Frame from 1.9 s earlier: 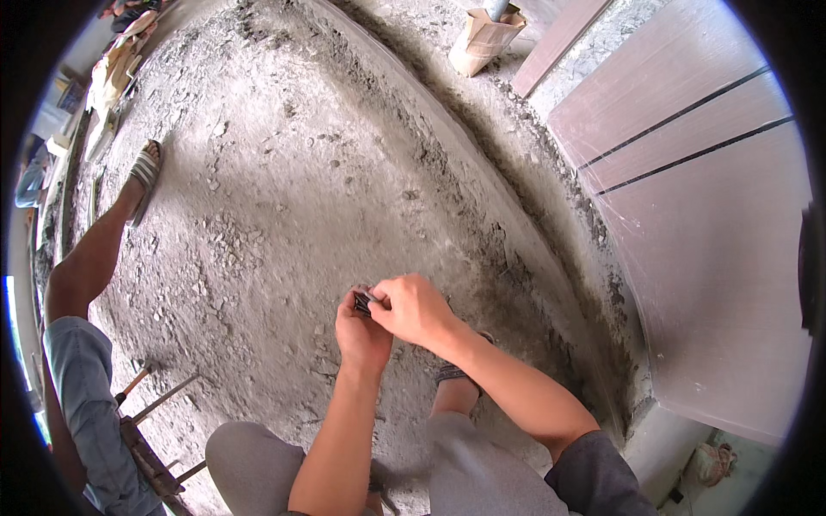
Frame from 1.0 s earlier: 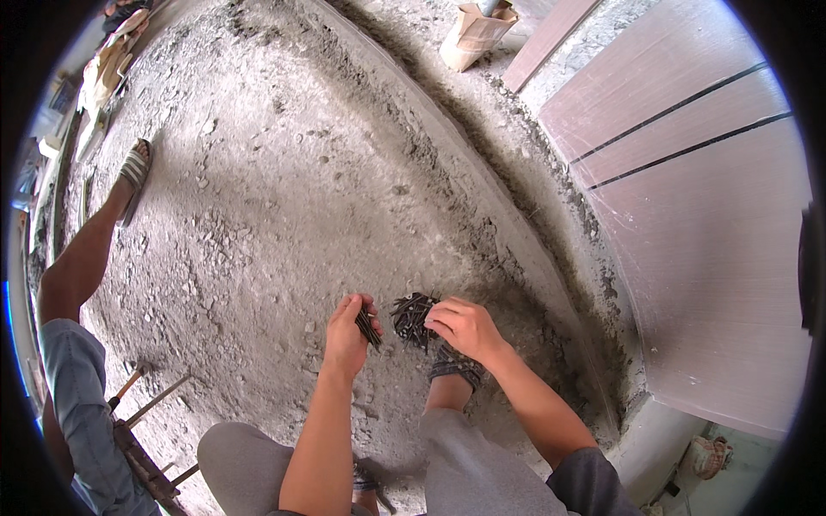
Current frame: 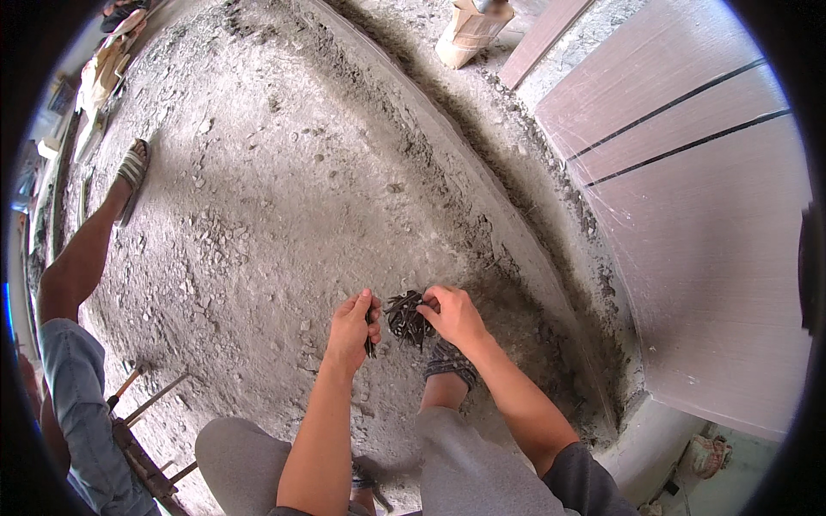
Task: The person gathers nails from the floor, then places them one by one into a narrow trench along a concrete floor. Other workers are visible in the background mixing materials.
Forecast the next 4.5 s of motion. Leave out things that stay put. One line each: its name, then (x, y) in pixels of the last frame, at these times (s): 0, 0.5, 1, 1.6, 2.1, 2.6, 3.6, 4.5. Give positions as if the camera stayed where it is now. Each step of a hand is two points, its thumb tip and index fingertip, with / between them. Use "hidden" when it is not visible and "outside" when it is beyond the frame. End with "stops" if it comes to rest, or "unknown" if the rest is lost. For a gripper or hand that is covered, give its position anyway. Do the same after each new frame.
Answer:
bundle of dark nails: (369, 330) (380, 308) (397, 304) (402, 330) (345, 345) (386, 335) stops
left hand: (366, 289)/(375, 304) (400, 297)/(403, 301) (444, 328)/(432, 331) (370, 265)/(420, 290) (347, 287)/(349, 301) (401, 342)/(392, 325) (392, 331)/(387, 325) (395, 326)/(393, 320)
right hand: (422, 308)/(429, 298) (439, 312)/(446, 306) (438, 305)/(441, 308) (393, 309)/(395, 308) (421, 323)/(420, 313) (423, 329)/(420, 321) (430, 314)/(431, 307) (410, 324)/(407, 315)

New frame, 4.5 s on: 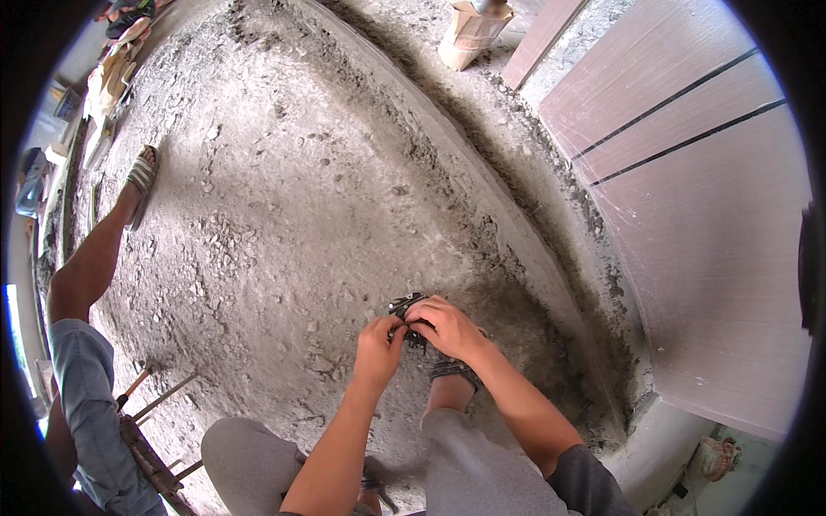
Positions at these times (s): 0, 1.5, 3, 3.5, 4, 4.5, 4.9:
bundle of dark nails: (391, 334) (386, 335) (378, 322) (373, 318) (374, 286) (368, 302) (365, 310)
left hand: (402, 327)/(399, 321) (373, 284)/(379, 295) (395, 315)/(394, 311) (389, 311)/(388, 307) (387, 289)/(387, 284) (337, 279)/(368, 277) (332, 277)/(356, 278)
right hand: (416, 325)/(413, 316) (448, 311)/(421, 312) (403, 305)/(399, 298) (403, 289)/(402, 284) (398, 281)/(388, 289) (377, 294)/(375, 296) (402, 277)/(394, 266)

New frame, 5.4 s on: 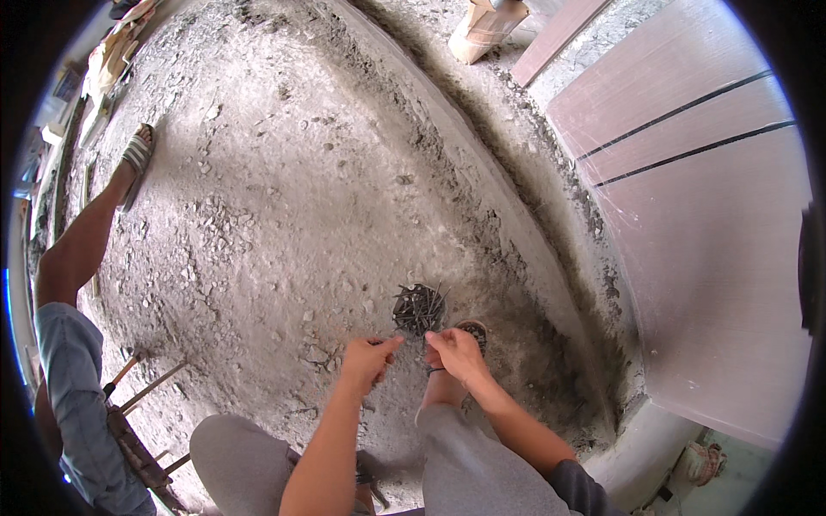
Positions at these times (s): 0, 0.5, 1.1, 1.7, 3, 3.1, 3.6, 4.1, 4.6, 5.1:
bundle of dark nails: hidden hidden (405, 347) (402, 350) (390, 323) (393, 321) (400, 322) (397, 320) (400, 313) (400, 314)
small bunch of nails: hidden hidden hidden (427, 341) (421, 320) (422, 319) (428, 318) (423, 322) (434, 306) (443, 306)
left hand: (398, 334)/(391, 344) (415, 335)/(413, 342) (419, 346)/(410, 344) (420, 351)/(413, 353) (370, 287)/(381, 293) (373, 286)/(384, 293) (386, 289)/(396, 297) (368, 294)/(379, 297) (369, 281)/(378, 287) (364, 280)/(374, 284)
right hand: (430, 331)/(432, 343) (423, 335)/(414, 343) (420, 333)/(414, 346) (430, 353)/(424, 364) (422, 341)/(412, 350) (421, 339)/(412, 347) (428, 335)/(421, 345) (429, 335)/(433, 329) (436, 321)/(423, 328) (448, 319)/(437, 328)

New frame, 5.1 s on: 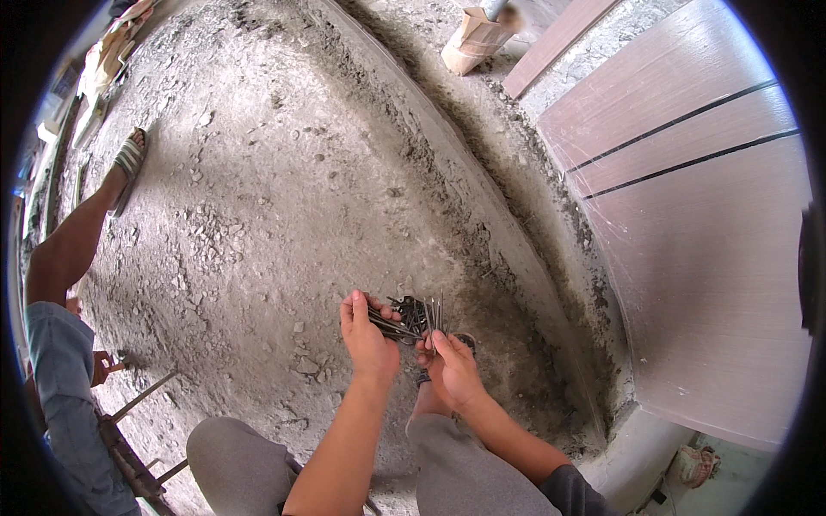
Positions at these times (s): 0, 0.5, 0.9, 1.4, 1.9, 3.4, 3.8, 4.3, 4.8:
bundle of dark nails: (390, 326) (379, 321) (415, 353) (420, 355) (434, 381) (351, 349) (353, 350) (347, 347) (367, 344)
small bunch of nails: (432, 319) (456, 309) (401, 323) (427, 374) hidden hidden hidden hidden hidden
left hand: (354, 293)/(365, 297) (346, 285)/(377, 293) (378, 288)/(435, 310) (415, 301)/(447, 338) (426, 329)/(462, 355) (358, 321)/(358, 322) (355, 318)/(358, 319) (331, 313)/(355, 319) (341, 296)/(374, 311)
right hand: (437, 332)/(427, 340) (456, 329)/(448, 335) (418, 326)/(422, 326) (448, 371)/(460, 365) (444, 376)/(445, 349) (405, 303)/(405, 294) (415, 309)/(411, 300) (427, 306)/(424, 303) (364, 315)/(361, 311)

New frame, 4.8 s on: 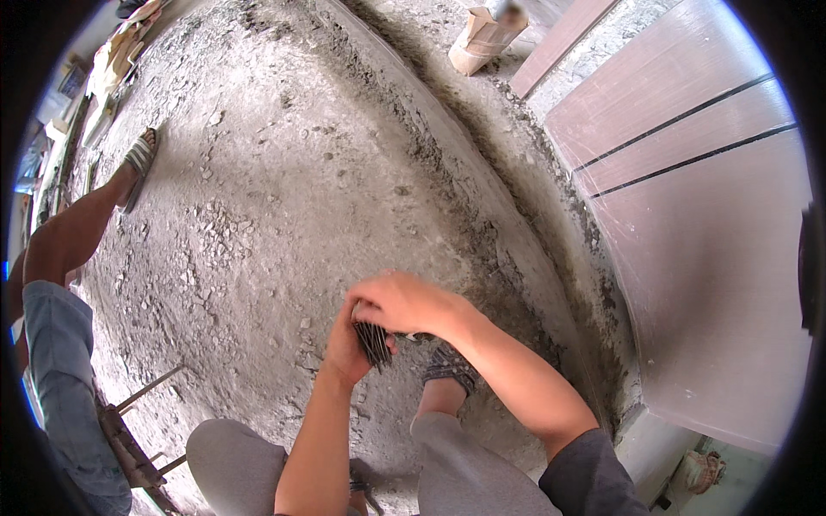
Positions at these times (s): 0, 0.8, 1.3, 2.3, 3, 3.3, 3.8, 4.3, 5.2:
left hand: (346, 292)/(380, 308) (331, 303)/(359, 316) (326, 301)/(354, 305) (377, 317)/(377, 320) (350, 313)/(369, 320) (340, 299)/(380, 311) (358, 309)/(373, 318) (363, 311)/(376, 320) (359, 319)/(372, 327)
right hand: (369, 311)/(366, 307) (398, 330)/(391, 322) (396, 287)/(396, 286) (440, 320)/(437, 310) (444, 315)/(444, 309) (413, 338)/(410, 324) (427, 325)/(417, 311) (412, 315)/(411, 307) (421, 287)/(428, 287)

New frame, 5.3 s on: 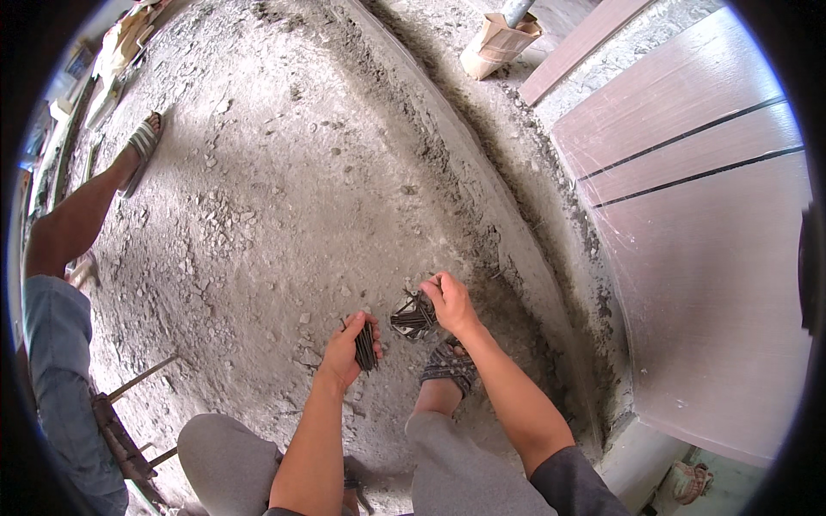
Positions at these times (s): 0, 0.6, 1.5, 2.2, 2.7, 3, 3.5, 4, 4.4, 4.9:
bundle of dark nails: (365, 344) (379, 321) (367, 328) (361, 331) (380, 337) (372, 334) (369, 330) (367, 331) (363, 333) (376, 339)
left hand: (360, 312)/(373, 321) (353, 284)/(395, 297) (345, 287)/(375, 298) (342, 295)/(370, 299) (356, 289)/(394, 305) (370, 296)/(383, 302) (353, 291)/(378, 298) (352, 293)/(369, 299) (350, 296)/(369, 301) (355, 292)/(389, 306)
right hand: (424, 282)/(431, 283) (390, 347)/(392, 345) (404, 331)/(398, 316) (455, 279)/(457, 274) (399, 302)/(394, 293) (406, 288)/(407, 280) (398, 335)/(389, 320) (412, 311)/(420, 308) (411, 310)/(418, 309) (401, 332)/(393, 321)

